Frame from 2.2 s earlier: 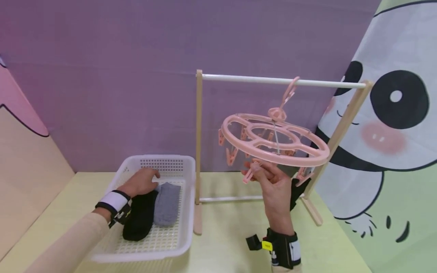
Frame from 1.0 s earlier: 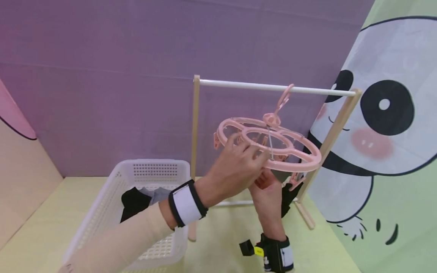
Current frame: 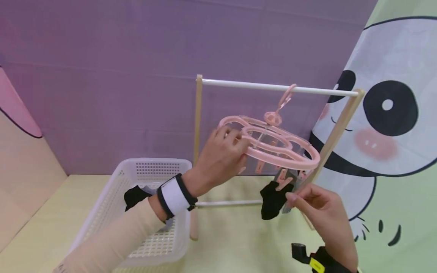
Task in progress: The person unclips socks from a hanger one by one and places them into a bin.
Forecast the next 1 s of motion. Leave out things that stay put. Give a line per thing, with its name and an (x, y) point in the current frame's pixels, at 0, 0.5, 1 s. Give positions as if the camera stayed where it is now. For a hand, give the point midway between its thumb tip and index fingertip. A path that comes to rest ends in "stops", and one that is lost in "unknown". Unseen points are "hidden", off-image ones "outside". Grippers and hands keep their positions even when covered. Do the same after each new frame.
left hand: (247, 147) (241, 145) (235, 139)
right hand: (289, 197) (277, 172) (256, 171)

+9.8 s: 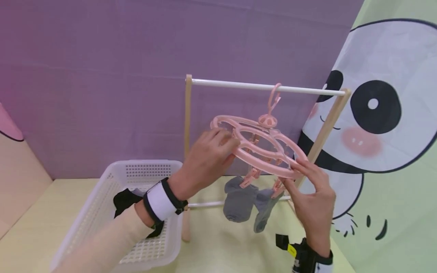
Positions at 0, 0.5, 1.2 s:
right hand: (288, 170) (255, 190) (243, 168)

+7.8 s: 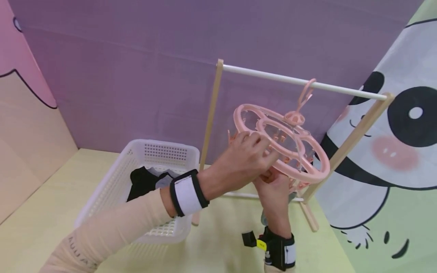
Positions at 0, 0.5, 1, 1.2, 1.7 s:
pink round clip hanger: (281, 142) (289, 144) (294, 144) (299, 146) (295, 145)
left hand: (272, 152) (267, 150) (261, 148) (258, 143) (250, 137)
right hand: (254, 163) (271, 178) (298, 177) (288, 170) (269, 169)

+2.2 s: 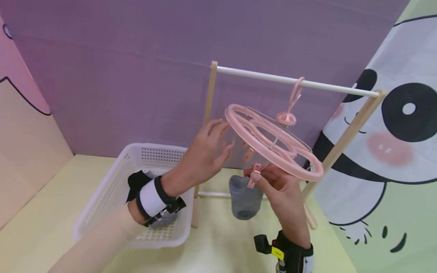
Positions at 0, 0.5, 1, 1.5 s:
gray sock: (245, 198) (242, 197) (239, 197) (233, 199)
left hand: (233, 136) (241, 178) (242, 187) (241, 185)

